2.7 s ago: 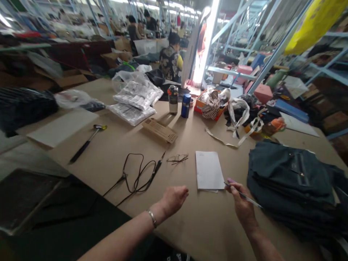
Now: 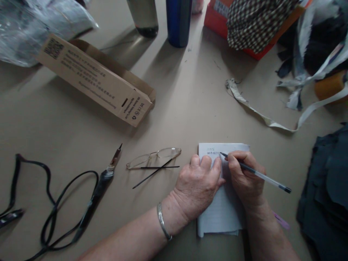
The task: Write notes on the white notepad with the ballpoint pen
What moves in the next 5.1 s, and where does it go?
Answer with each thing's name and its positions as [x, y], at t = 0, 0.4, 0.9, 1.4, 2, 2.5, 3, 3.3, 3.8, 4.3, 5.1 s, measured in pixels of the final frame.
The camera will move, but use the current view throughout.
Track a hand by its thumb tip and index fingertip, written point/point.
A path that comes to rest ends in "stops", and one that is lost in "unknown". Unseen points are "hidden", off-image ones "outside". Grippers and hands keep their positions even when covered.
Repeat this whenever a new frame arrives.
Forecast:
ballpoint pen: [256, 172] [257, 173] [257, 172] [259, 175] [257, 174] [265, 168] hidden hidden hidden outside [248, 186]
white notepad: [223, 190] [224, 190] [224, 190] [223, 190] [223, 190] [223, 190] outside outside outside outside [226, 192]
left hand: [222, 181]/[218, 160] [222, 181]/[218, 162] [222, 181]/[218, 161] [222, 181]/[219, 161] [222, 181]/[219, 161] [222, 188]/[217, 167] unknown
right hand: [230, 158]/[230, 160] [231, 159]/[230, 162] [232, 158]/[231, 161] [233, 159]/[232, 162] [232, 159]/[231, 163] [242, 153]/[239, 156] unknown

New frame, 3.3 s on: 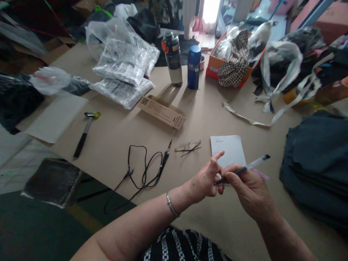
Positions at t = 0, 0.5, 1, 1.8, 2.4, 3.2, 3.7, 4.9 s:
ballpoint pen: [243, 170] [239, 170] [233, 185] [242, 159] [235, 159] [234, 162] stops
white notepad: [228, 155] [228, 155] [228, 155] [227, 158] [224, 154] [219, 152] stops
small pink pen cap: [262, 175] [262, 175] [262, 175] [262, 175] [262, 175] [254, 173] [245, 176] [235, 162]
left hand: [212, 157]/[223, 152] [217, 160]/[223, 156] [219, 164]/[223, 169] [217, 163]/[209, 153] [226, 168]/[228, 158] [228, 177]/[231, 169] [227, 177]/[226, 173] [229, 175]/[232, 170]
right hand: [227, 175]/[223, 182] [224, 175]/[222, 184] [217, 188]/[215, 197] [240, 165]/[240, 160] [233, 166]/[234, 159] [258, 176]/[253, 173] [249, 175]/[239, 175] [234, 160]/[237, 166]

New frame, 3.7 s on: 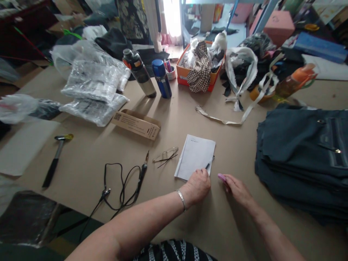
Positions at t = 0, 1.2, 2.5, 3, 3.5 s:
white notepad: [196, 158] [195, 157] [201, 156] [204, 42] hidden
small pink pen cap: [222, 178] [211, 165] hidden hidden hidden
left hand: [205, 182]/[205, 178] [206, 180]/[209, 174] [192, 170]/[199, 166] unknown
right hand: [224, 176]/[218, 178] [208, 164]/[214, 169] unknown

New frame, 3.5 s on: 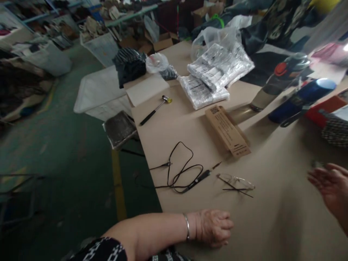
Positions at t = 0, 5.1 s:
black soldering iron with cord: [200, 178] outside
left hand: [228, 248]/[221, 240] [180, 148]/[185, 141]

